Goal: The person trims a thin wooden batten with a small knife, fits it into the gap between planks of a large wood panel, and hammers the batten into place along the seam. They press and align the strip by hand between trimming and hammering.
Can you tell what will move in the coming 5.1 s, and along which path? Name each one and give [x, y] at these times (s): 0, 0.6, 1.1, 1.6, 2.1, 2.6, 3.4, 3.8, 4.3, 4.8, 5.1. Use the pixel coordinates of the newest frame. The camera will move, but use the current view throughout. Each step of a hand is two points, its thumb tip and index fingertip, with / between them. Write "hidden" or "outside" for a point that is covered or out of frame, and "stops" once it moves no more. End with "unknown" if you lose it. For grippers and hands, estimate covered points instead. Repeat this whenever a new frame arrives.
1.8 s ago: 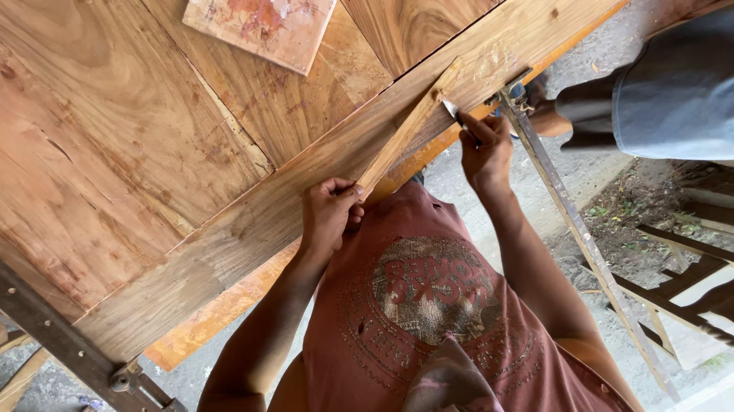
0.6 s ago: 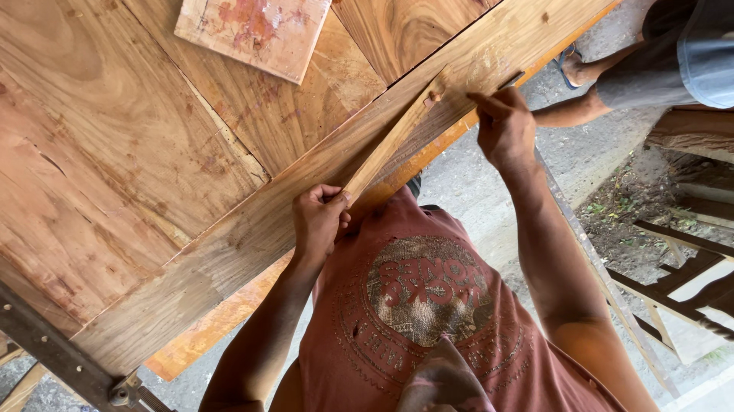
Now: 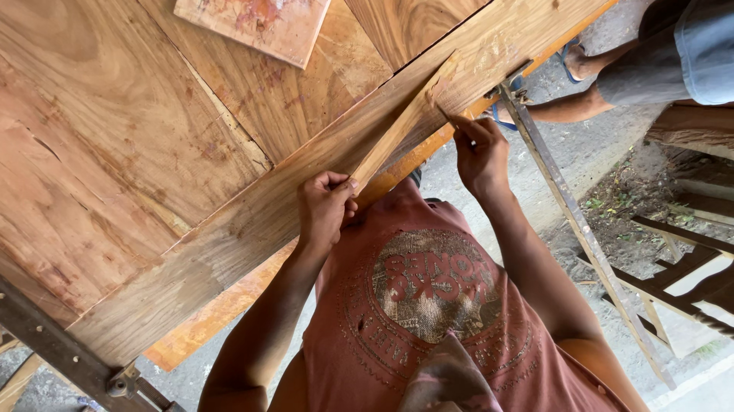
thin wooden batten: [403, 124] [406, 122] [408, 116] [417, 120] [412, 116] [415, 112] [419, 108] [419, 110] [420, 110] [397, 114] [390, 114]
small dark-handled knife: [454, 121] [450, 118] [432, 151] [451, 127] [436, 134] [422, 169] [416, 173] [399, 187] [411, 193] [479, 109] [468, 106]
left hand: [354, 182]/[352, 181] [358, 178]/[356, 178] [356, 177]/[360, 170] [358, 176]/[361, 170] [361, 174]/[363, 170] [361, 173]/[364, 170] [361, 171]/[365, 171] [361, 172]/[366, 171] [362, 171]/[366, 171] [332, 170]/[332, 161] [327, 174]/[322, 166]
right hand: [455, 133]/[451, 121] [460, 128]/[446, 117] [437, 164]/[428, 150] [466, 137]/[456, 125] [442, 140]/[431, 133] [434, 171]/[418, 161] [421, 185]/[406, 171] [412, 200]/[397, 184] [427, 202]/[413, 189] [488, 124]/[483, 106] [474, 118]/[471, 101]

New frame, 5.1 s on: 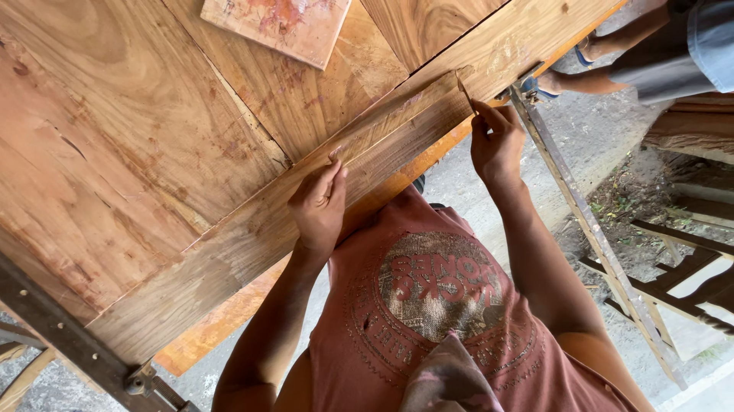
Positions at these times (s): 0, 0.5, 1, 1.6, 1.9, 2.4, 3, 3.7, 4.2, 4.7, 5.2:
small dark-handled knife: [473, 105] [448, 109] [450, 111] outside outside outside [388, 152] [395, 145] [382, 153] [387, 155] [389, 154]
left hand: [341, 171]/[337, 162] [336, 171]/[330, 175] [337, 171]/[332, 174] [348, 162]/[342, 166] [350, 162]/[345, 167] [352, 164]/[345, 169] stops
right hand: [478, 117]/[476, 101] [450, 124]/[448, 110] [459, 122]/[450, 109] outside outside outside [405, 157]/[389, 147] [399, 148]/[380, 143] [388, 156]/[364, 153] [400, 156]/[377, 151] [405, 163]/[385, 151]

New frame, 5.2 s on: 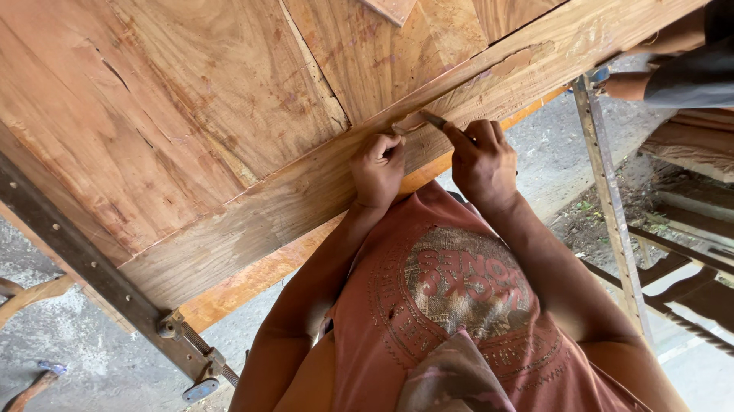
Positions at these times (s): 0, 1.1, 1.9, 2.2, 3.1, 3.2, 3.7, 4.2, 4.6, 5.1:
thin wooden batten: [471, 84] [469, 89] [470, 90] [477, 89] [560, 14] [567, 1] outside outside outside outside
small dark-handled knife: [447, 128] [468, 123] [509, 100] [510, 111] outside outside outside outside outside outside
left hand: [401, 138]/[395, 143] [400, 138]/[393, 143] [398, 140]/[394, 139] [397, 141]/[393, 137] [434, 100]/[435, 99] [443, 77]/[444, 79] [454, 38]/[455, 42] [460, 47]/[459, 49] [448, 48]/[449, 51] [449, 50]/[451, 50]
right hand: [463, 140]/[445, 125] [486, 128]/[474, 119] [509, 113]/[499, 100] [519, 121]/[508, 106] outside outside outside outside outside outside

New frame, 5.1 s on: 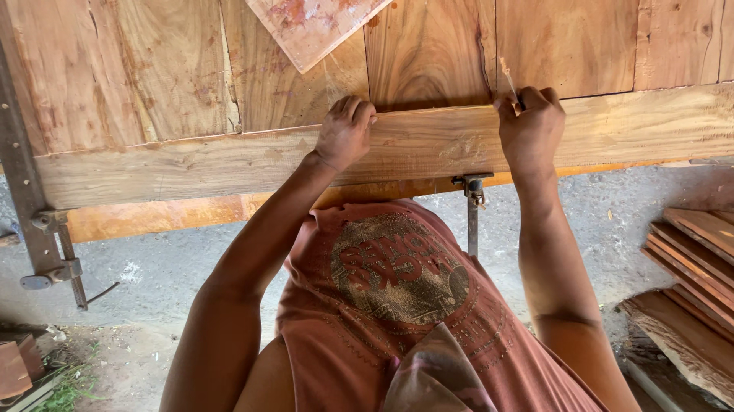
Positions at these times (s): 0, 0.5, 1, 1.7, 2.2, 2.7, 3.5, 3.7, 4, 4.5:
thin wooden batten: [461, 108] [464, 109] [466, 110] [468, 102] [462, 105] [462, 105] [470, 118] [478, 120] [474, 116] [470, 115]
small dark-handled knife: [517, 98] [516, 100] [520, 104] [533, 85] [473, 120] [370, 22] [365, 5] stops
left hand: [370, 117]/[368, 117] [373, 121]/[368, 121] [376, 121]/[373, 123] [376, 117]/[372, 110] [355, 115]/[348, 102] [305, 126]/[292, 111] [393, 136]/[393, 136] [388, 139]/[386, 138] [387, 133]/[383, 132] [399, 125]/[389, 113]
right hand: [503, 101]/[515, 101] [502, 102]/[513, 104] [507, 106]/[521, 111] [512, 93]/[522, 92] [477, 129]/[477, 122] [407, 41]/[401, 28] [424, 126]/[428, 123] [423, 127]/[425, 126] [425, 124]/[425, 123] [469, 119]/[493, 102]

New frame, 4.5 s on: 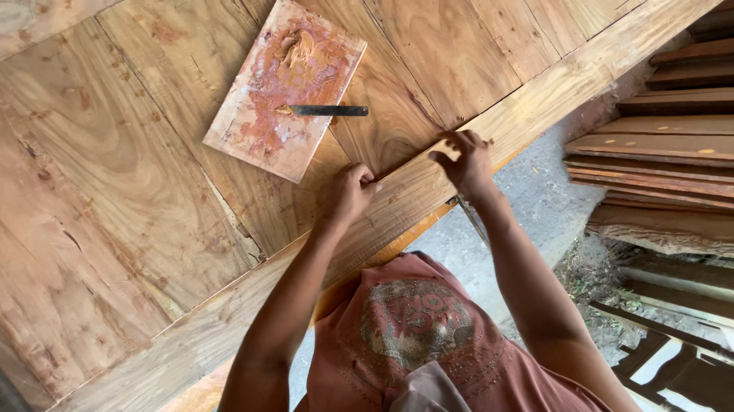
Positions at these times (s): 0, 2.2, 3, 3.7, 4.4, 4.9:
claw hammer with wooden handle: hidden [539, 81] [449, 207] [413, 208] [415, 203] [446, 188]
left hand: [383, 184]/[369, 180] [352, 132]/[336, 113] [376, 210]/[357, 191] [374, 208]/[358, 188] [373, 208]/[357, 187] [393, 210]/[369, 175]

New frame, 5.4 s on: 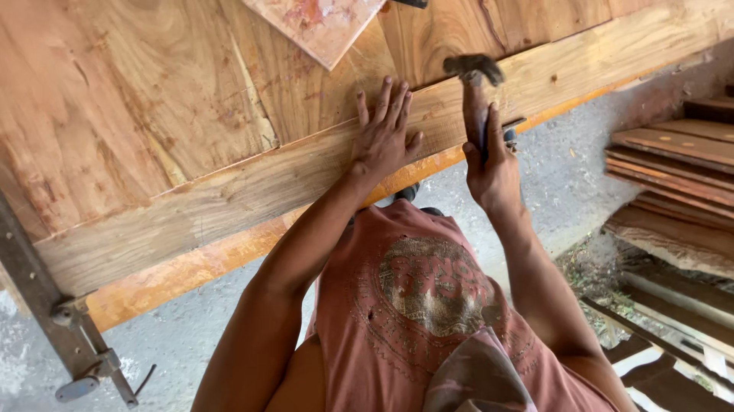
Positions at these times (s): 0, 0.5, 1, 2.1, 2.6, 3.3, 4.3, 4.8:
claw hammer with wooden handle: [476, 114] [470, 124] [506, 96] [539, 95] [522, 94] [552, 95] [525, 109] [472, 129]
left hand: [422, 134]/[406, 92] [420, 136]/[404, 92] [420, 137]/[403, 93] [415, 139]/[401, 93] [417, 140]/[399, 95] [414, 139]/[399, 92] [390, 125]/[373, 88] [385, 118]/[376, 87]
right hand: [470, 150]/[497, 112] [475, 146]/[509, 109] [493, 134]/[525, 95] [509, 129]/[550, 93] [508, 124]/[546, 91] [529, 113]/[575, 83] [488, 156]/[530, 117] [456, 159]/[486, 116]

